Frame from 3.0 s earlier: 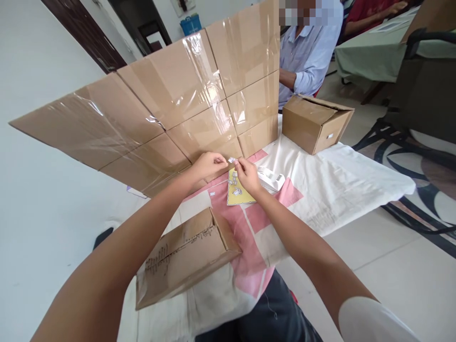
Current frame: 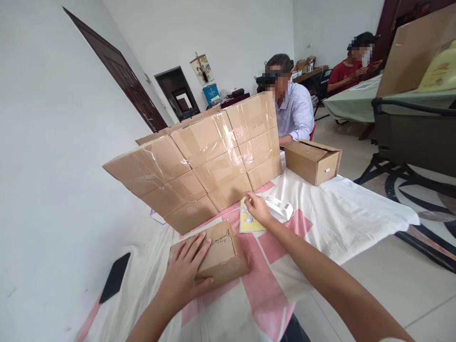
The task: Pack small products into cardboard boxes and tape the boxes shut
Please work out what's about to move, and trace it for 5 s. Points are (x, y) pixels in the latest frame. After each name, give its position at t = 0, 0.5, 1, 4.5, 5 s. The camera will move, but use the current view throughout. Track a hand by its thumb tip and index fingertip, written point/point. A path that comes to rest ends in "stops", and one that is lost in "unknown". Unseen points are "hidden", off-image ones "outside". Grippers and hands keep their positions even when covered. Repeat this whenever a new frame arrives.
closed cardboard box with black scribbles: (210, 255) (204, 256) (199, 257) (330, 161) (330, 161)
small white sticker: (246, 198) (240, 215) (238, 225) hidden hidden
right hand: (245, 200)/(241, 197) (240, 213)/(241, 217) (237, 224)/(242, 224) unknown

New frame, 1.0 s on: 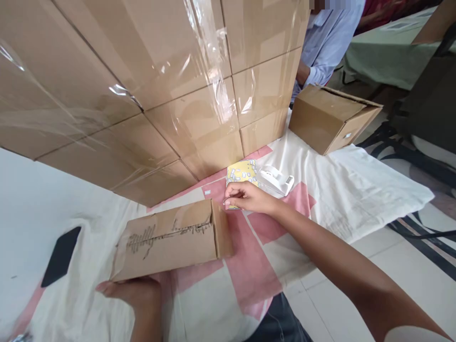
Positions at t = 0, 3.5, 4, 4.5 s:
closed cardboard box with black scribbles: (171, 239) (345, 124) stops
small cardboard box with flaps: hidden (79, 172) (79, 172) (109, 157)
purple tissue pack: hidden (50, 200) (70, 188) (83, 180)
left hand: (88, 287)/(128, 230) (169, 253)/(182, 245) unknown

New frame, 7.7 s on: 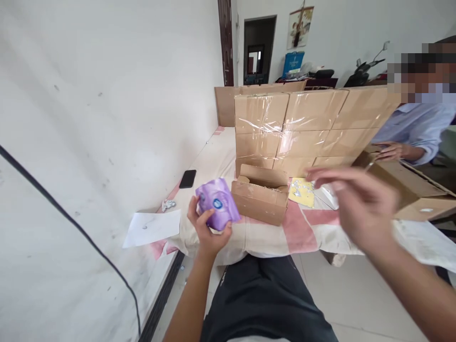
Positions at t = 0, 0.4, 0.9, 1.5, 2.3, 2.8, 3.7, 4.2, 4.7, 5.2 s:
purple tissue pack: (217, 204) (259, 203) (274, 172) (253, 198) (254, 189) (254, 189) hidden hidden hidden hidden
left hand: (227, 221)/(215, 213) (267, 241)/(269, 236) (233, 203)/(238, 198) (236, 208)/(236, 210) (238, 211)/(237, 208) (236, 198)/(227, 191) (236, 194)/(240, 189) (283, 189)/(287, 185) stops
right hand: (323, 186)/(312, 177) (259, 210)/(271, 187) (275, 166)/(275, 161) (251, 194)/(246, 193) (259, 178)/(255, 180) (281, 193)/(288, 180) (285, 192)/(278, 187) (315, 198)/(310, 191) (342, 196)/(341, 199) (333, 194)/(339, 199)

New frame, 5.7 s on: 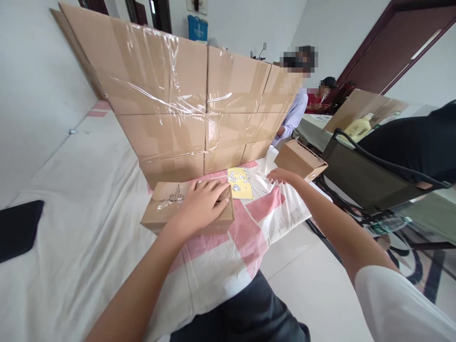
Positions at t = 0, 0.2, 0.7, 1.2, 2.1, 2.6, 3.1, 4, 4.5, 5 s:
strip of clear tape: hidden hidden hidden hidden (270, 185) (270, 185) (271, 188) (269, 191) (267, 190) (253, 196)
left hand: (227, 198)/(231, 190) (227, 198)/(232, 189) (226, 197)/(231, 188) (226, 198)/(229, 188) (225, 196)/(230, 188) (225, 196)/(230, 187) (224, 196)/(228, 189) (225, 196)/(229, 190) (225, 197)/(229, 190) (215, 195)/(220, 184)
right hand: (264, 179)/(270, 181) (263, 180)/(272, 183) (261, 178)/(270, 183) (259, 179)/(269, 177) (270, 181)/(283, 184) (272, 184)/(283, 189) (272, 182)/(282, 190) (271, 182)/(278, 190) (272, 187)/(277, 192) unknown

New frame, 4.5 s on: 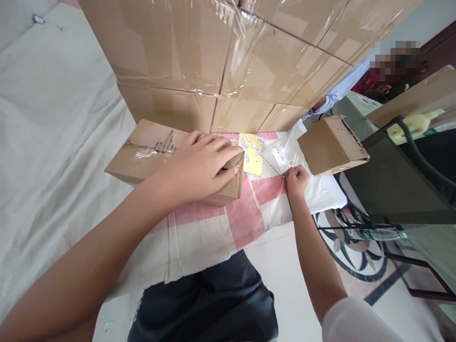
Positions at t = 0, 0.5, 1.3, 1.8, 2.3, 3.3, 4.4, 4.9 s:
small cardboard box with flaps: (175, 163) (174, 166) (205, 185) (201, 187) (198, 189) (202, 188) (213, 187) (183, 165)
strip of clear tape: (284, 172) (269, 174) (196, 187) (172, 190) (178, 190) (193, 184) hidden hidden
left hand: (236, 167)/(242, 158) (223, 160)/(231, 147) (203, 179)/(183, 175) (176, 172)/(168, 170) (172, 180)/(185, 159) (176, 183)/(197, 155) (219, 200)/(215, 155) (203, 182)/(221, 153)

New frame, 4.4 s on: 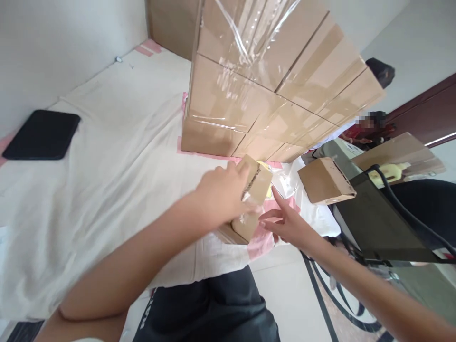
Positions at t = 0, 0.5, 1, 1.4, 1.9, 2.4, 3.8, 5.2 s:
small cardboard box with flaps: (244, 199) (228, 180) stops
left hand: (255, 208)/(250, 176) (245, 194)/(257, 175) (269, 256)/(264, 254) (268, 257)/(263, 254) (269, 257)/(264, 254) (267, 257)/(264, 254) (269, 257)/(265, 255) (273, 252)/(269, 251)
right hand: (256, 223)/(273, 188) (271, 188)/(266, 190) (279, 180)/(282, 176) (286, 176)/(290, 176) (275, 178)/(268, 171) (280, 173)/(275, 168) (258, 176)/(258, 166) (262, 171)/(259, 166)

